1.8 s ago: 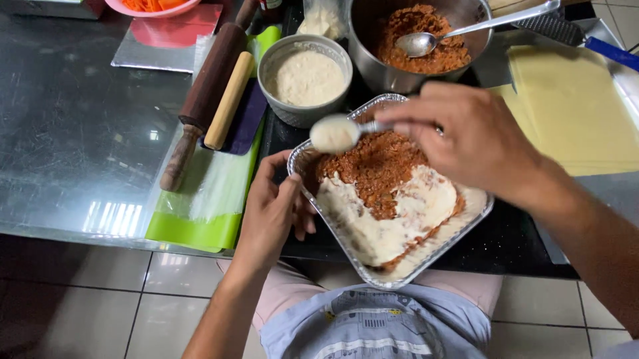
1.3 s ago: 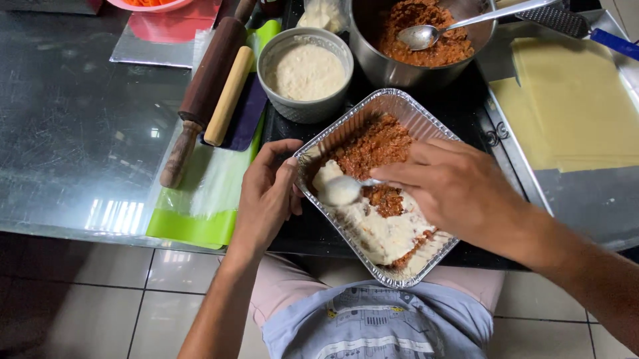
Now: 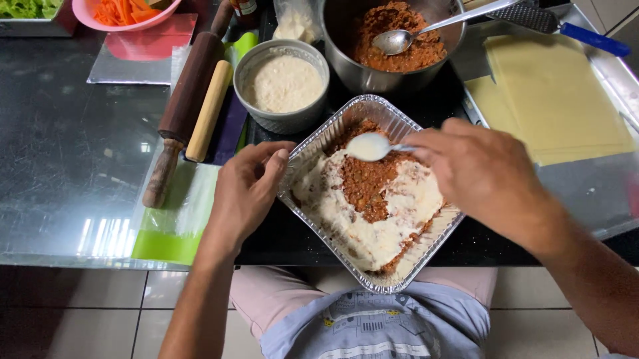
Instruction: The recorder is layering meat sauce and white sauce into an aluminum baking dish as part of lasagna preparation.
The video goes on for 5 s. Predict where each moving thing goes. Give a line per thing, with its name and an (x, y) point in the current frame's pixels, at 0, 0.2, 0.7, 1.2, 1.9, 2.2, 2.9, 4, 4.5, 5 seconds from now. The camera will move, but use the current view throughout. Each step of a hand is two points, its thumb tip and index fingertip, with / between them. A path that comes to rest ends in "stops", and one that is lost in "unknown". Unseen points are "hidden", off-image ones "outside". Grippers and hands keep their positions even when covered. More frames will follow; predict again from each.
square aluminum foil baking dish: (375, 193) (375, 194) (368, 201) (366, 200) (375, 204) stops
metal spoon coated in white sauce: (399, 148) (412, 145) (323, 88) (298, 90) (358, 152) (357, 194) (372, 171) (303, 90) (392, 169) (379, 162)
left hand: (283, 154)/(291, 147) (307, 147)/(302, 145) (288, 198)/(280, 214) (287, 154)/(286, 171) (279, 184)/(286, 203) (278, 157)/(282, 168) (282, 156)/(283, 165) (285, 159)/(285, 168) (290, 154)/(290, 163) (288, 153)/(290, 164)
right hand: (427, 162)/(411, 143) (440, 154)/(429, 139) (322, 103)/(338, 81) (312, 85)/(307, 88) (384, 160)/(372, 146) (377, 193)/(363, 185) (398, 172)/(382, 162) (329, 90)/(324, 87) (423, 167)/(423, 162) (404, 161)/(400, 151)

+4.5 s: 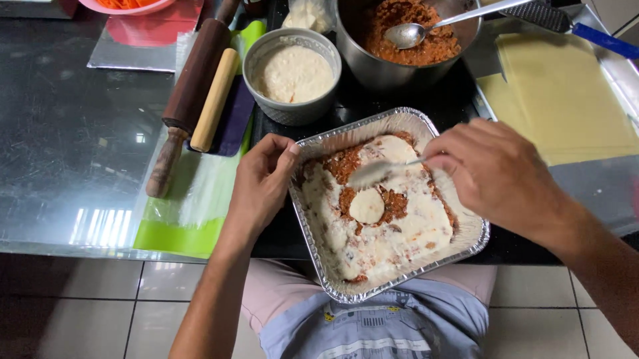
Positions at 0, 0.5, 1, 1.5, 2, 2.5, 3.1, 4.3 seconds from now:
metal spoon coated in white sauce: (401, 165) (389, 157) (442, 175) (416, 129) (408, 164) (339, 70) (323, 66) (366, 192)
left hand: (296, 147)/(296, 156) (295, 146)/(296, 157) (296, 146)/(296, 158) (297, 139)/(297, 150) (299, 142)/(299, 149) (291, 171)/(291, 183) (289, 162)/(293, 172) (295, 158)/(296, 173)
right hand: (434, 163)/(433, 158) (415, 157)/(411, 147) (467, 181)/(465, 167) (448, 134)/(448, 129) (429, 169)/(431, 156) (356, 66)/(360, 65) (345, 58)/(347, 58) (398, 207)/(383, 184)

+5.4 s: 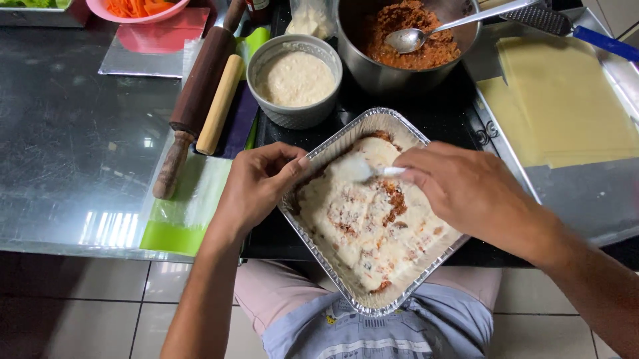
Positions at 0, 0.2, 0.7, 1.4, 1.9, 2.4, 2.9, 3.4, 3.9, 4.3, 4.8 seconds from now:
metal spoon coated in white sauce: (385, 171) (405, 227) (415, 209) (425, 165) (342, 76) (313, 83) (329, 61) (386, 139) (412, 173) (418, 178) (386, 157)
left hand: (304, 161)/(305, 164) (303, 158)/(305, 163) (332, 144)/(329, 144) (285, 211)/(286, 214) (286, 156)/(283, 145) (285, 153)/(287, 146) (285, 156)/(285, 147) (283, 159)/(284, 149) (284, 158)/(286, 149) (286, 155)/(286, 147) (297, 152)/(301, 124)
right hand: (405, 180)/(401, 167) (432, 224)/(417, 217) (440, 211)/(428, 198) (460, 177)/(453, 162) (372, 80)/(364, 66) (331, 79)/(328, 78) (348, 55)/(353, 58) (413, 126)/(406, 123) (444, 191)/(425, 175) (447, 201)/(427, 177) (421, 175)/(405, 150)

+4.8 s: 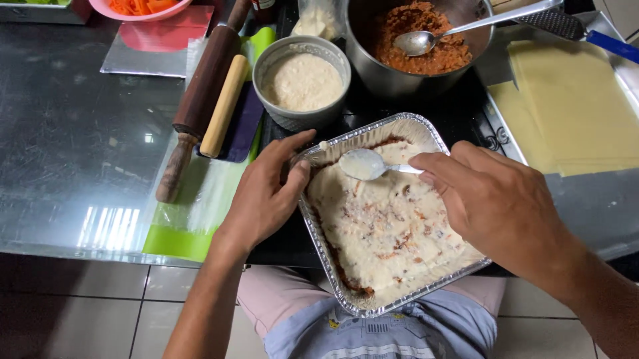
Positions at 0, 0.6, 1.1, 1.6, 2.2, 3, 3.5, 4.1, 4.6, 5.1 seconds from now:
metal spoon coated in white sauce: (397, 169) (416, 170) (422, 174) (427, 183) (426, 190) (425, 189) (433, 171) (441, 170) (431, 177) (440, 175)
left hand: (305, 161)/(310, 132) (311, 168)/(324, 132) (303, 173)/(328, 142) (307, 197)/(340, 151) (341, 197)/(366, 169) (317, 177)/(333, 145) (311, 176)/(320, 153) (317, 177)/(322, 153) stops
right hand: (434, 188)/(417, 161) (449, 192)/(438, 166) (455, 195)/(445, 171) (454, 204)/(456, 183) (463, 209)/(453, 184) (461, 206)/(447, 179) (465, 193)/(456, 168) (467, 205)/(450, 170) (466, 205)/(438, 171) (463, 200)/(450, 170)

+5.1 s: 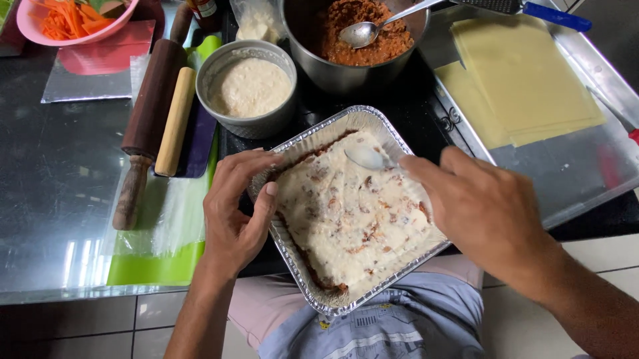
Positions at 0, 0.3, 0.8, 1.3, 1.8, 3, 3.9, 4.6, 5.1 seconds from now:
metal spoon coated in white sauce: (397, 167) (393, 223) (408, 238) (377, 198) (424, 216) (364, 216) (371, 229) (379, 239) (428, 207)
left hand: (272, 184)/(275, 160) (272, 185)/(274, 160) (271, 184)/(273, 161) (271, 186)/(271, 161) (271, 187)/(271, 164) (255, 187)/(262, 159) (256, 185)/(264, 161) stops
right hand: (422, 188)/(406, 161) (439, 234)/(408, 207) (458, 244)/(422, 212) (407, 204)/(386, 180) (470, 202)/(459, 193) (380, 222)/(367, 217) (389, 220)/(380, 209) (409, 233)/(393, 220) (442, 196)/(430, 192)

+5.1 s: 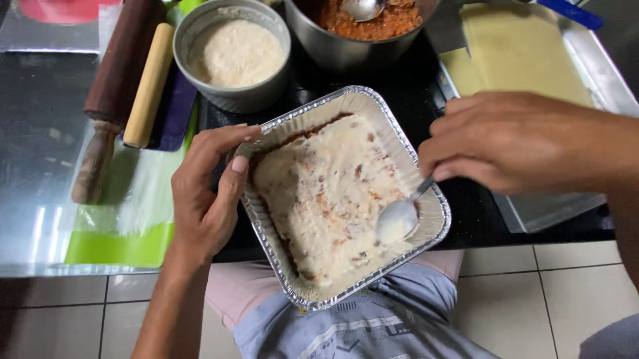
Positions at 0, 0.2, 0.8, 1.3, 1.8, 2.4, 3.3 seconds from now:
square aluminum foil baking dish: (338, 196) (338, 196) (338, 196) (338, 196) (338, 196) (349, 180) (394, 189)
metal spoon coated in white sauce: (419, 192) (417, 172) (372, 71) (278, 59) stops
left hand: (242, 159)/(250, 134) (246, 157)/(255, 134) (242, 159)/(251, 132) (219, 176)/(243, 126) (215, 183)/(246, 161) (255, 193)/(229, 137) outside
right hand: (439, 181)/(426, 176) (449, 162)/(435, 152) (417, 72)/(412, 66) (313, 49)/(274, 6) (511, 93)/(515, 58) (430, 173)/(422, 118) (408, 53)/outside

